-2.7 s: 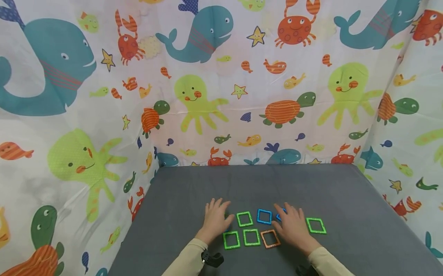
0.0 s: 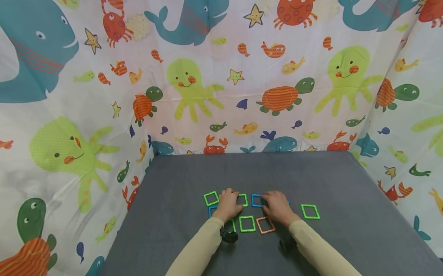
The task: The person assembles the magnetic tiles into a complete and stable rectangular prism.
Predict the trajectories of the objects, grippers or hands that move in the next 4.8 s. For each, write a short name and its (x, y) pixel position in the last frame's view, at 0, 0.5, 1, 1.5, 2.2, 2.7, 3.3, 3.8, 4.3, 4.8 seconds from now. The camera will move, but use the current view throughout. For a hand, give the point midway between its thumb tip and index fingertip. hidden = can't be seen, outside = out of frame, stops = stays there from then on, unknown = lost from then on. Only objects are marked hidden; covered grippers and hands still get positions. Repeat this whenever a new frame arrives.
green square magnetic tile: (211, 199) (211, 199) (211, 199) (211, 199) (211, 199) (211, 199) (213, 197) (214, 197) (216, 196) (219, 194)
left hand: (242, 198) (243, 198) (243, 198) (243, 198) (243, 198) (237, 192) (218, 196) (219, 197) (221, 197) (223, 195)

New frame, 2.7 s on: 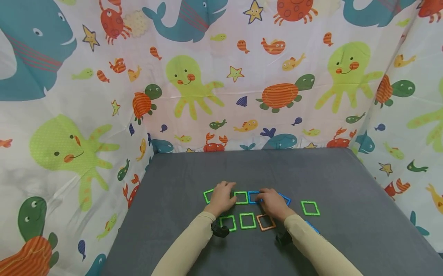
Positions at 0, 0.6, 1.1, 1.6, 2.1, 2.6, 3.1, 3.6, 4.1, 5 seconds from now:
green square magnetic tile: (210, 195) (213, 194) (215, 194) (216, 194) (219, 191) (224, 189) (227, 191) (229, 192) stops
left hand: (237, 189) (218, 193) (219, 195) (222, 194) (224, 193) (230, 190) (234, 192) stops

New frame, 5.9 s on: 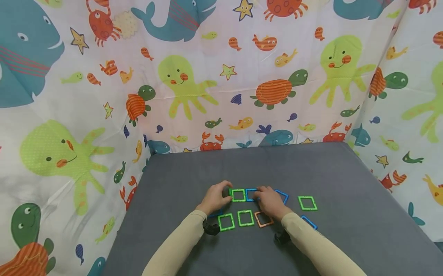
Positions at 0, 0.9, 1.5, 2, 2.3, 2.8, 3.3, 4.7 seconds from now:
right hand: (257, 198) (257, 200) (257, 202) (257, 202) (257, 202) (257, 202) (257, 202) (279, 200)

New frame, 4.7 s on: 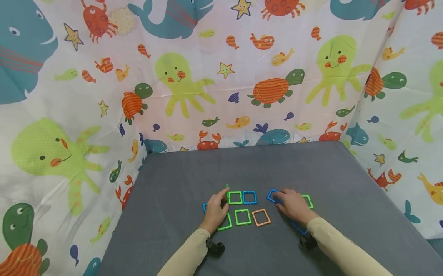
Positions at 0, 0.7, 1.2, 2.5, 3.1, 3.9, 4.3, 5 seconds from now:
blue square magnetic tile: (276, 196) (275, 192) (273, 187) (237, 182) (234, 185) stops
right hand: (276, 199) (275, 190) (274, 185) (239, 178) (234, 181) stops

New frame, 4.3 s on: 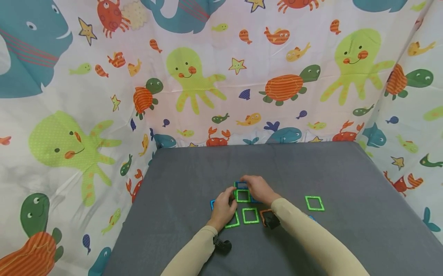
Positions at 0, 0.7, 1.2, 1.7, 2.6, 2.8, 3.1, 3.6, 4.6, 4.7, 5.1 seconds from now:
right hand: (244, 181) (245, 182) (253, 179) (273, 187) (270, 218) (270, 219) (269, 219) (268, 218) (262, 218) stops

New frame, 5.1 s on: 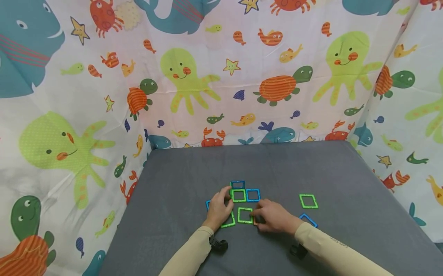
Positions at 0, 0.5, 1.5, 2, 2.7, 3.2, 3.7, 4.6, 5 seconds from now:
orange square magnetic tile: (259, 217) (260, 215) (259, 213) (262, 205) (265, 205) (265, 204) (257, 182) (252, 184) (252, 184)
right hand: (255, 219) (258, 218) (254, 212) (256, 198) (268, 198) (270, 200) (262, 179) (256, 180) (255, 180)

